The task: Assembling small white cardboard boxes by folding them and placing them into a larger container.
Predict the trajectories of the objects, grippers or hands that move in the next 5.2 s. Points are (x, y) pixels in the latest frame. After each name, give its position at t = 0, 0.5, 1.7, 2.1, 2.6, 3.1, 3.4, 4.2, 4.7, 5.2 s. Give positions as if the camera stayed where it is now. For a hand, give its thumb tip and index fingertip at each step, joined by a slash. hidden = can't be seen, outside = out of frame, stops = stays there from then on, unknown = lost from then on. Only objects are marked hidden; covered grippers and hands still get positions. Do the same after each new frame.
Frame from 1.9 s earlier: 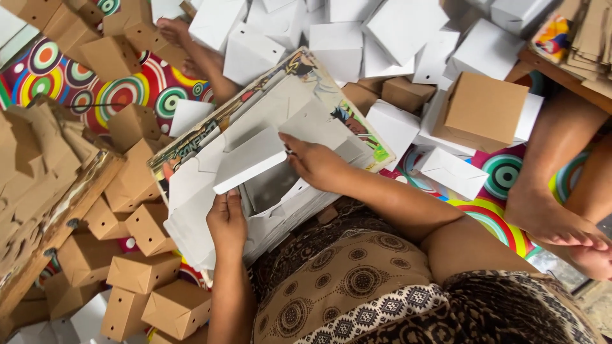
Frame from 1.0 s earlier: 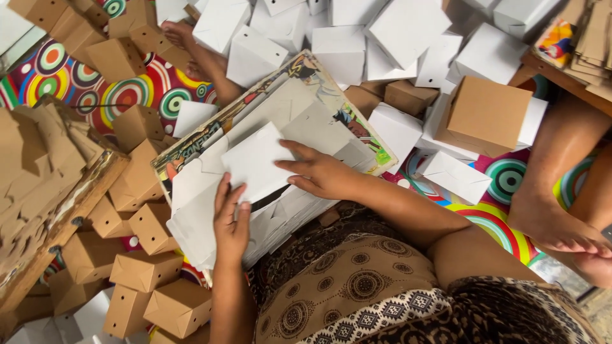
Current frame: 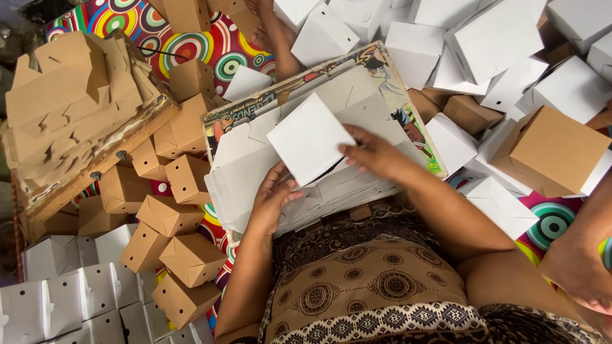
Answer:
small white cardboard box: (287, 177) (287, 177) (313, 153) (307, 155) (307, 157) (306, 158) (303, 163) (282, 171) (280, 171) (281, 157)
left hand: (291, 183)/(286, 163) (303, 187)/(303, 171) (282, 176)/(286, 175) (290, 188)/(292, 185) (320, 209)/(316, 188) (324, 209)/(326, 195) (324, 207)/(325, 190) (305, 186)/(311, 187) (322, 195)/(329, 187) (292, 162)/(297, 156)
right hand: (337, 149)/(340, 130) (353, 94)/(330, 83) (412, 176)/(398, 157) (404, 168)/(398, 163) (402, 175)/(393, 162) (386, 141)/(381, 138) (383, 144)/(382, 139) (371, 150)/(369, 147) (359, 171)/(351, 179) (352, 175)/(343, 170)

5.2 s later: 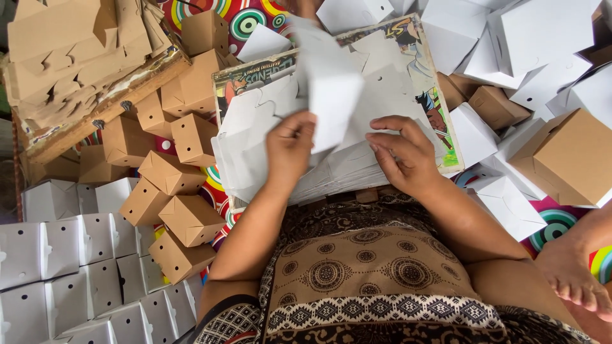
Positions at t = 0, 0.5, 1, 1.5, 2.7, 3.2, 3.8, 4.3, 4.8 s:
small white cardboard box: (320, 96) (308, 112) (312, 118) (320, 114) (328, 116) (330, 123) (345, 107) (338, 95) (333, 102)
left hand: (310, 122)/(316, 117) (300, 132)/(296, 133) (319, 144)/(314, 141) (327, 151)/(315, 133) (324, 143)/(319, 144) (347, 155)/(339, 142) (340, 170)/(346, 152) (306, 140)/(312, 130) (316, 143)/(329, 147)
right hand: (374, 143)/(365, 137) (353, 153)/(349, 149) (359, 146)/(356, 152) (364, 140)/(359, 143) (366, 155)/(359, 165) (367, 142)/(362, 147) (385, 58)/(390, 57) (400, 55)/(401, 60) (367, 135)/(365, 120)

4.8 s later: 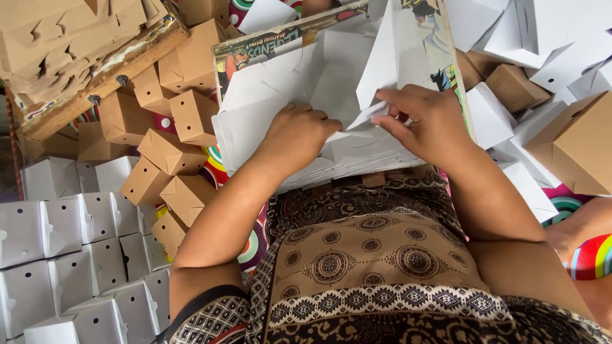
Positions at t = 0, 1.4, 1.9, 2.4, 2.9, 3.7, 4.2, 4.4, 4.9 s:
small white cardboard box: (339, 86) (290, 99) (294, 99) (307, 114) (341, 115) (333, 106) (336, 106) (338, 105) (340, 101)
left hand: (321, 130)/(334, 134) (291, 94)/(289, 91) (288, 109)/(278, 114) (327, 120)/(310, 129) (362, 150)/(356, 127) (290, 115)/(284, 102) (298, 125)/(294, 110) (300, 126)/(297, 110) (305, 140)/(291, 112)
right hand: (375, 122)/(374, 105) (364, 135)/(371, 118) (336, 140)/(335, 138) (344, 118)/(339, 112) (369, 96)/(380, 92) (380, 92)/(379, 85) (382, 96)/(374, 100) (369, 95)/(366, 95) (363, 109)/(378, 79)

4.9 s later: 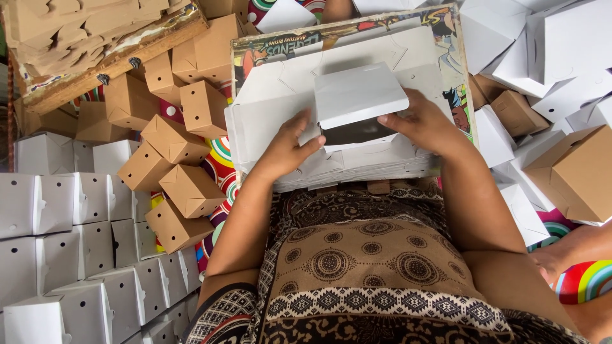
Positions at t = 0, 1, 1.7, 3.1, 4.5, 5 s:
small white cardboard box: (360, 105) (354, 88) hidden hidden outside outside
small white cardboard box: (292, 96) (292, 96) (292, 96) (354, 96) (321, 79) (327, 85)
left hand: (321, 139)/(308, 111) (333, 139)/(314, 101) (372, 172)/(376, 149) (341, 123)/(346, 127) (301, 122)/(304, 122) (324, 141)/(312, 128)
right hand: (382, 115)/(398, 89) (392, 95)/(393, 82) (442, 112)/(433, 90) (425, 113)/(429, 111) (375, 154)/(379, 137) (366, 145)/(372, 130)

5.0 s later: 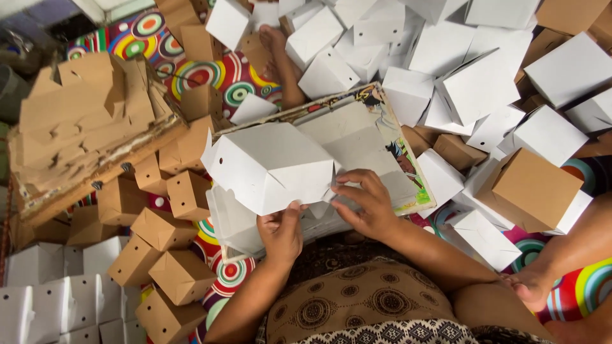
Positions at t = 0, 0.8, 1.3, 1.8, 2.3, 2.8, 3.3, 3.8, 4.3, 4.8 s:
small white cardboard box: (273, 167) (275, 178) (258, 186) (267, 170) (276, 178) (276, 183) (270, 191) (260, 162) (319, 177) (331, 160)
left hand: (295, 204)/(284, 194) (289, 208)/(274, 193) (282, 210)/(270, 197) (281, 210)/(265, 196) (283, 202)/(271, 193) (278, 201)/(263, 195) (308, 211)/(287, 200) (305, 230)/(283, 192) (322, 231)/(319, 201) (310, 215)/(315, 193)
right hand: (330, 202)/(331, 190) (341, 191)/(337, 189) (349, 194)/(339, 178) (335, 181)/(330, 173) (323, 186)/(321, 195) (328, 195)/(326, 200) (329, 193)/(320, 196) (298, 159)/(290, 152) (309, 140)/(312, 137) (419, 147)/(420, 147)

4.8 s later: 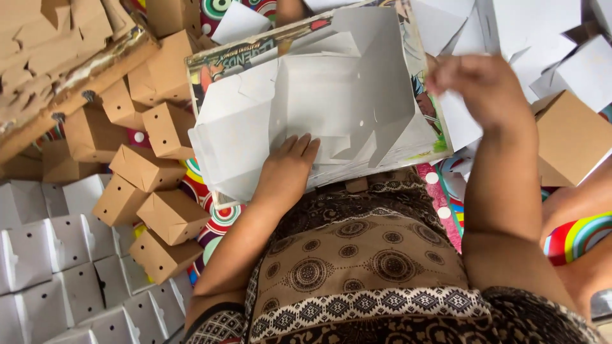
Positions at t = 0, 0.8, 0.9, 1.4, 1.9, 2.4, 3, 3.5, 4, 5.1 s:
small white cardboard box: (330, 100) (326, 115) (321, 112) (332, 111) (317, 122) (282, 125) (276, 122) (300, 136) (301, 131) (294, 145)
left hand: (307, 164)/(312, 140) (313, 171)/(337, 156) (315, 174)/(341, 159) (307, 156)/(326, 144) (318, 155)/(332, 152) (292, 134)/(282, 118) (266, 141)/(248, 151) (306, 146)/(288, 136) (296, 144)/(283, 143) (345, 158)/(330, 131)
right hand: (435, 82)/(436, 82) (377, 137)/(362, 121) (371, 137)/(355, 125) (376, 115)/(373, 105) (350, 144)/(351, 153) (349, 151)/(334, 139) (329, 162)/(318, 157) (337, 150)/(331, 152) (334, 156)/(329, 157) (336, 136)/(335, 123)

